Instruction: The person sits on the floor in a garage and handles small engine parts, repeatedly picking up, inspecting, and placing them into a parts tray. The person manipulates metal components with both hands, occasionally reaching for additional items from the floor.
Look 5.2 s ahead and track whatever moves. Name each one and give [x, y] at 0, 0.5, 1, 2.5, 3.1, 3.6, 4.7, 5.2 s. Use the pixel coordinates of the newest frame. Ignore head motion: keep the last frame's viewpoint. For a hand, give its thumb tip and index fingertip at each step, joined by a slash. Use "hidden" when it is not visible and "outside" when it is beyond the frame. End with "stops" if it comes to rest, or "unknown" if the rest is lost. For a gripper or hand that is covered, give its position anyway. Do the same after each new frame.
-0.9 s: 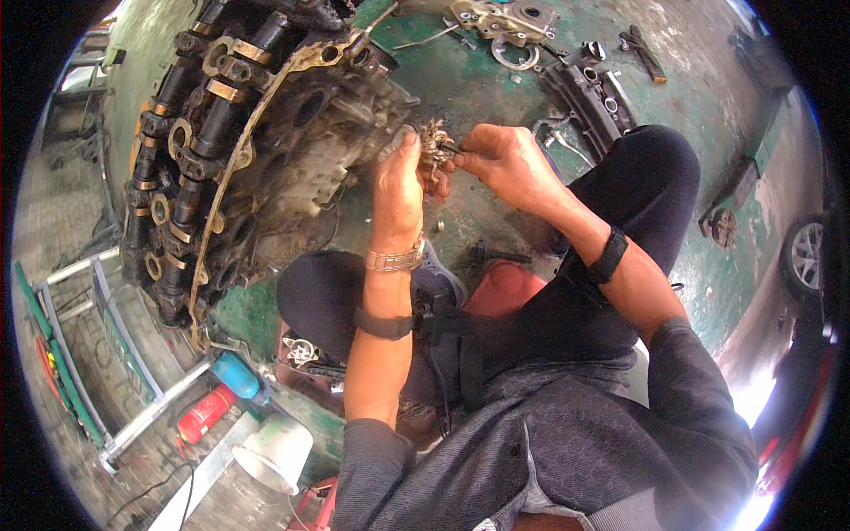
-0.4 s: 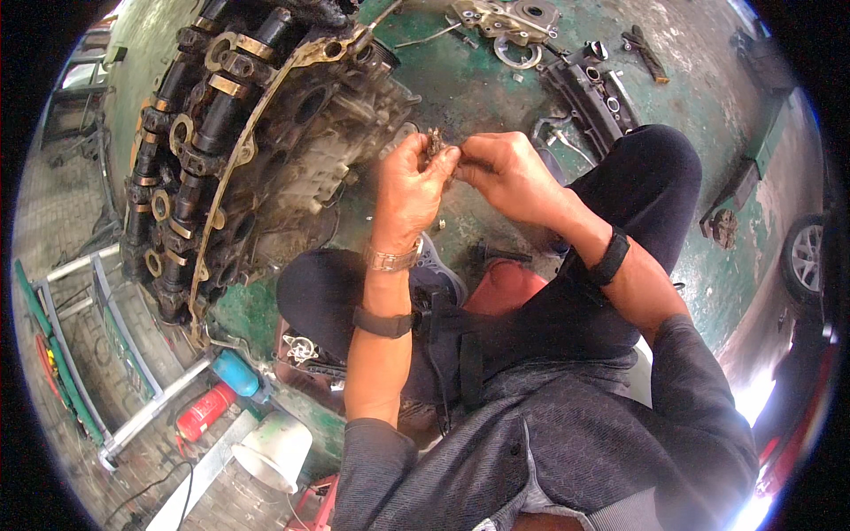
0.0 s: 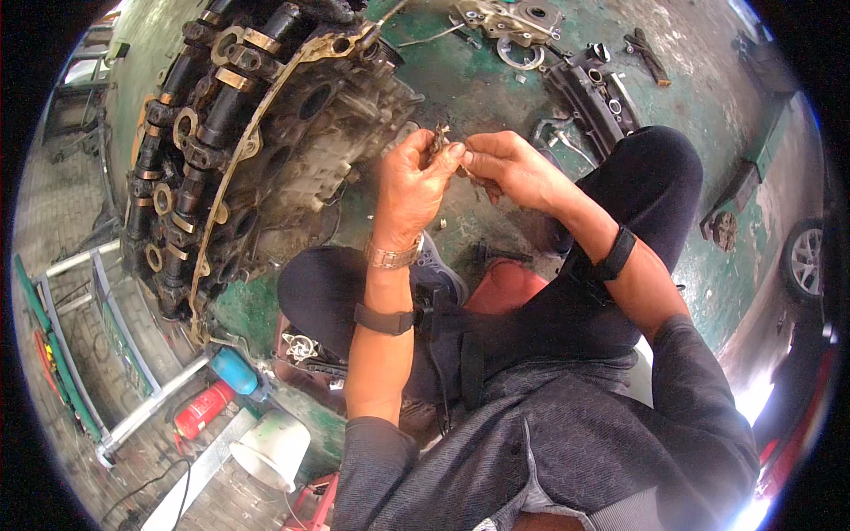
left hand: [461, 147]/[454, 156] [451, 137]/[450, 149] [435, 134]/[441, 143] [431, 130]/[455, 140] [453, 151]/[458, 150] [457, 152]/[461, 152] [452, 145]/[463, 144] [449, 141]/[456, 159]
right hand: [459, 156]/[471, 177] [455, 160]/[469, 175] [462, 162]/[471, 153] [459, 165]/[473, 162] [465, 156]/[475, 152] [458, 146]/[472, 157] [461, 147]/[479, 149] [463, 161]/[477, 157]

